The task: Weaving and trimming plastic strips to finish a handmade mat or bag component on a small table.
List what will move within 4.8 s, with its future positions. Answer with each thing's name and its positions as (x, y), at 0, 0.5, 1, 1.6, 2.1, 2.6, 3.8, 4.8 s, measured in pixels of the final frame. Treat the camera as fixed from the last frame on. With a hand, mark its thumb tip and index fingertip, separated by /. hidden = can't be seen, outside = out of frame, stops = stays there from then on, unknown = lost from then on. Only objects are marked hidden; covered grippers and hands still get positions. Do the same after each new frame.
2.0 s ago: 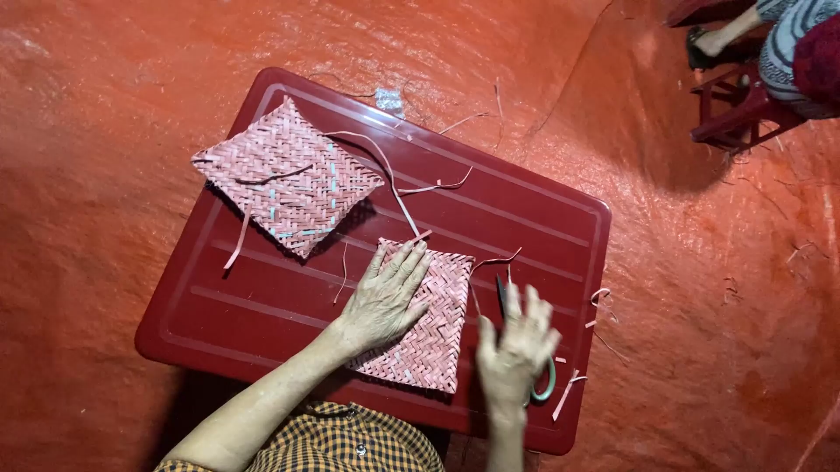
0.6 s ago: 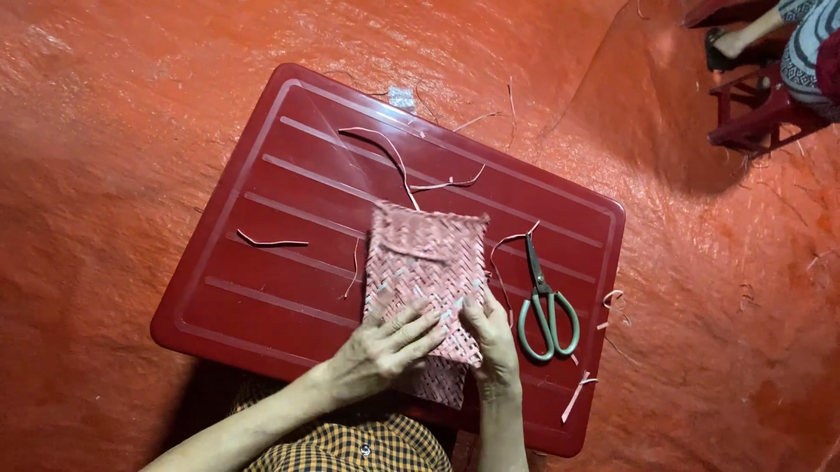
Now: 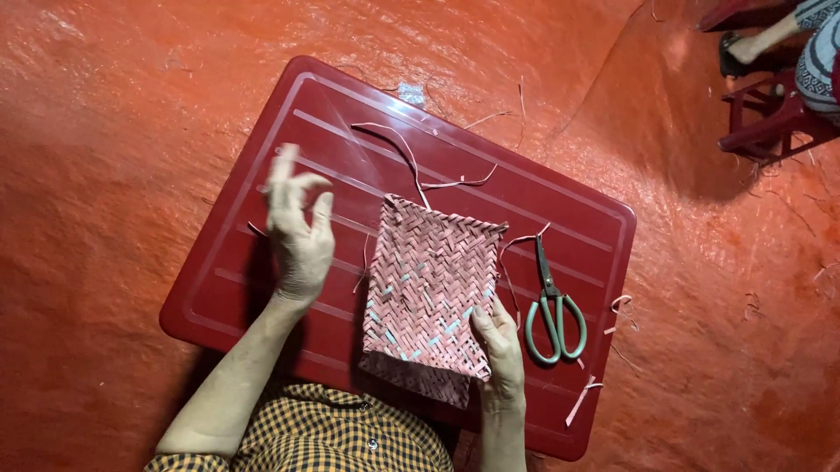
pink woven mat with blue accents: (430, 286) (430, 310) (446, 326) (481, 322) (374, 254) (323, 252) (330, 257) (330, 257)
plain pink woven mat: (420, 380) (420, 380) (420, 380) (420, 380) (420, 380) (420, 380) (498, 359) (490, 339)
short pink plastic strip: (285, 164) (297, 180) stops
left hand: (326, 193)/(327, 187) (405, 234)/(422, 246) (416, 249)/(430, 285) (431, 315)/(431, 305) (339, 252)/(323, 247) (295, 246)/(259, 236) (441, 341)/(414, 360) (444, 356)/(393, 385)
right hand: (474, 309)/(471, 297) (476, 332)/(479, 319) (519, 297)/(488, 309) (565, 301)/(539, 292) (552, 318)/(547, 313) (463, 340)/(503, 310) (545, 280)/(535, 302) (569, 263)/(561, 279)

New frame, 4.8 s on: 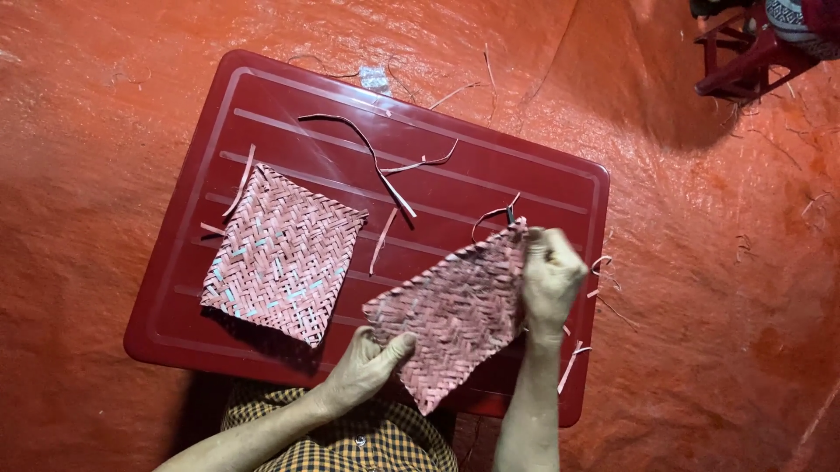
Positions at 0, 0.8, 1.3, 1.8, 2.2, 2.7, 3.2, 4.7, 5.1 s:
pink woven mat with blue accents: (283, 253) (283, 253) (283, 253) (283, 253) (283, 253) (283, 253) (283, 253) (343, 275) (381, 264)
plain pink woven mat: (449, 315) (451, 310) (434, 278) (439, 272) (424, 304) (423, 301) (411, 305) stops
left hand: (416, 339)/(366, 374) (396, 301)/(404, 292) (380, 287)/(376, 316) (378, 271)/(384, 296) (388, 237)/(379, 267) (411, 352)/(411, 309) (216, 280)/(227, 265) (288, 252)/(282, 265) (322, 288)/(327, 312)
right hand: (532, 228)/(528, 245) (529, 238)/(530, 280) (544, 241)/(531, 235) (471, 297)/(495, 271) (464, 321)/(488, 291) (455, 320)/(486, 291) (492, 323)/(512, 299) (404, 268)/(404, 292) (454, 248)/(439, 239)

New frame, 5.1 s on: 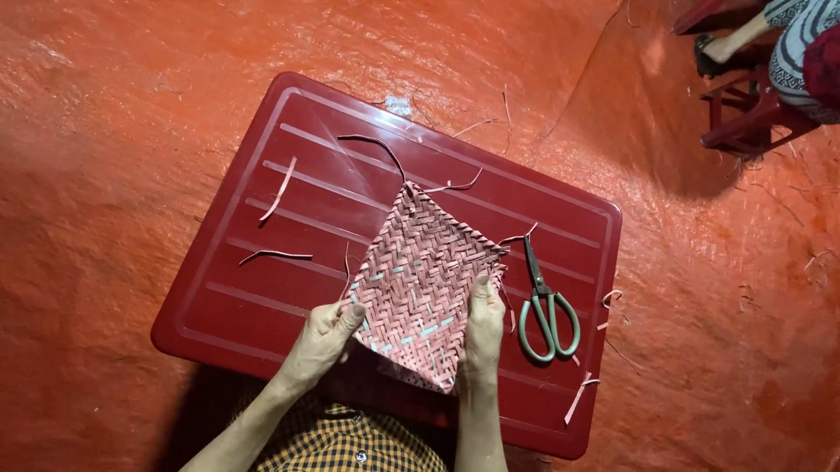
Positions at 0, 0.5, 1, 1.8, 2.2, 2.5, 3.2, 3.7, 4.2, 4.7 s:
pink woven mat with blue accents: (420, 288) (435, 312) (436, 326) (432, 332) (440, 353) (421, 339) (414, 382) (417, 328) (445, 307) (441, 282)
left hand: (359, 306)/(362, 330) (383, 346)/(346, 368) (381, 354)/(341, 374) (387, 307)/(384, 319) (396, 334)/(397, 349) (390, 306)/(391, 303) (413, 362)/(408, 368) (376, 266)/(376, 292) (394, 308)/(380, 299) (387, 293)/(377, 296)
right hand: (488, 278)/(471, 268) (506, 280)/(498, 276) (514, 272)/(506, 298) (516, 274)/(500, 293) (526, 278)/(503, 299) (513, 280)/(530, 257) (473, 297)/(476, 333) (531, 287)/(512, 280) (518, 282)/(496, 300) (524, 279)/(501, 266)

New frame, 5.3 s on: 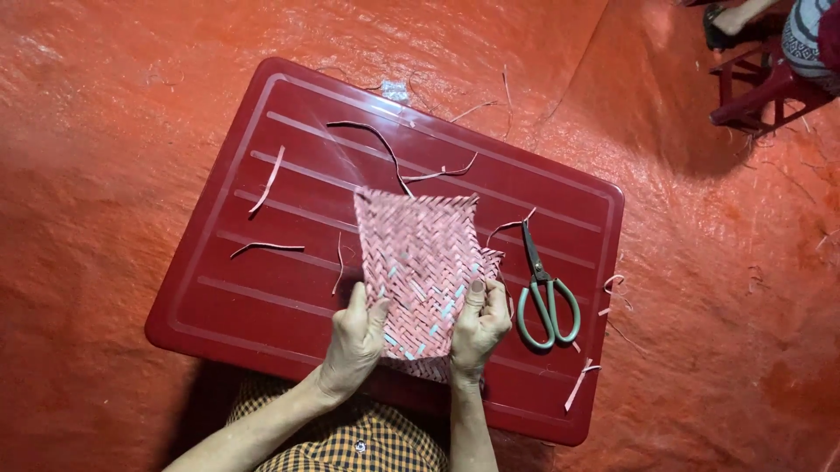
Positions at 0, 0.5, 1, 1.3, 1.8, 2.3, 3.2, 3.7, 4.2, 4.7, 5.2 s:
pink woven mat with blue accents: (417, 273) (381, 318) (408, 274) (403, 272) (406, 264) (401, 273) (340, 296) (325, 268) (342, 272) stops
plain pink woven mat: (430, 368) (430, 368) (430, 368) (430, 368) (430, 368) (430, 368) (430, 368) (430, 368) (436, 300) (433, 307) (433, 307)
left hand: (389, 302)/(388, 304) (409, 253)/(396, 221) (371, 182)/(363, 213) (364, 172)/(354, 205) (360, 173)/(357, 204) (357, 181)/(349, 210) (404, 247)/(415, 244) (329, 238)/(347, 224) (321, 312)/(312, 242) (240, 270)/(234, 253) (276, 233)/(272, 215)
right hand: (481, 283)/(472, 291) (445, 318)/(449, 301) (436, 344)/(437, 344) (433, 338)/(443, 341) (447, 334)/(434, 351) (421, 340)/(432, 367) (387, 346)/(390, 367) (483, 336)/(487, 323) (434, 338)/(468, 297) (530, 335)/(534, 325) (524, 334)/(525, 325)

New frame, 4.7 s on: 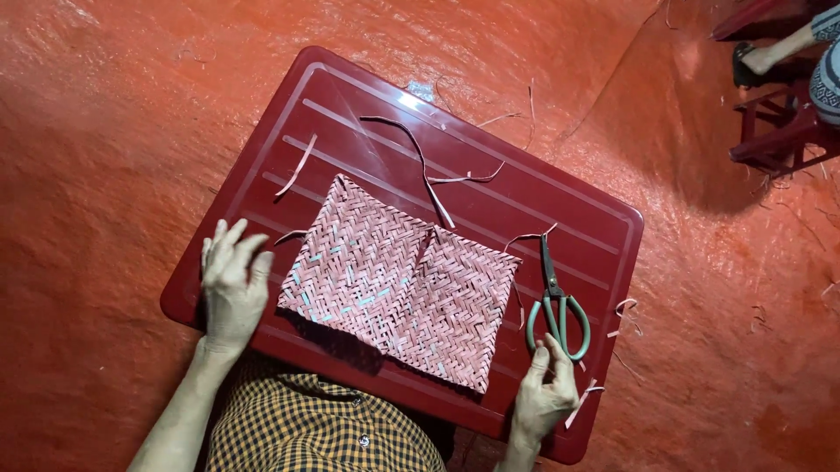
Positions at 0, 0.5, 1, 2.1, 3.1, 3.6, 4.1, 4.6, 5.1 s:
short pink plastic strip: (298, 167) (298, 167) (298, 167) (298, 167) (298, 167) (298, 167) (298, 167) (298, 167) (274, 136)
long curved pink plastic strip: (420, 153) (420, 153) hidden (570, 372) (572, 322) (579, 318) (564, 307) (570, 292) (544, 240)
thin curled pink plastic strip: (513, 240) (513, 240) (513, 240) (513, 240) (522, 223) (485, 186) stops
left hand: (265, 252)/(261, 235) (306, 219)/(304, 200) (425, 169)/(427, 167) (362, 360)/(370, 317) (522, 224)/(500, 212) (419, 143)/(416, 156) (271, 231)/(259, 215) (262, 184)/(250, 184) (269, 167)/(262, 168)
right hand: (543, 348)/(547, 338) (536, 347)/(538, 338) (550, 339)/(572, 329) (581, 358)/(569, 348) (545, 323)/(582, 323) (579, 334)/(584, 331) (569, 320)/(570, 331) (575, 308)/(575, 319) (531, 246)/(543, 251)

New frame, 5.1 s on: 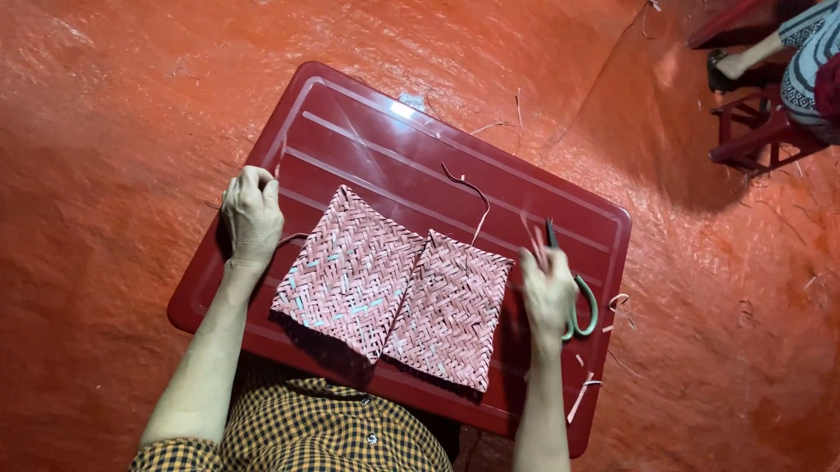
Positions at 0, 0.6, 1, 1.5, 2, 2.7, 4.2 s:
short pink plastic strip: (281, 155) (264, 147) (514, 326) hidden hidden hidden hidden
thin bent pink plastic strip: (294, 236) (294, 236) (294, 236) (294, 236) (255, 213) hidden hidden
long curved pink plastic strip: (538, 245) (551, 222) (575, 269) (601, 321) (608, 339) (578, 337) (557, 350)
thin curled pink plastic strip: (480, 194) (563, 200) hidden hidden hidden hidden hidden
left hand: (276, 184)/(270, 185) (263, 182)/(265, 181) (475, 341)/(480, 340) (295, 245)/(290, 223) (234, 222)/(234, 228) (425, 346)/(429, 343) (406, 260)/(406, 290)
right hand: (526, 251)/(538, 256) (546, 216)/(537, 222) (490, 325)/(476, 325) (585, 326)/(575, 330) (594, 331)/(584, 334) (564, 334)/(549, 336) (485, 368)/(481, 353)

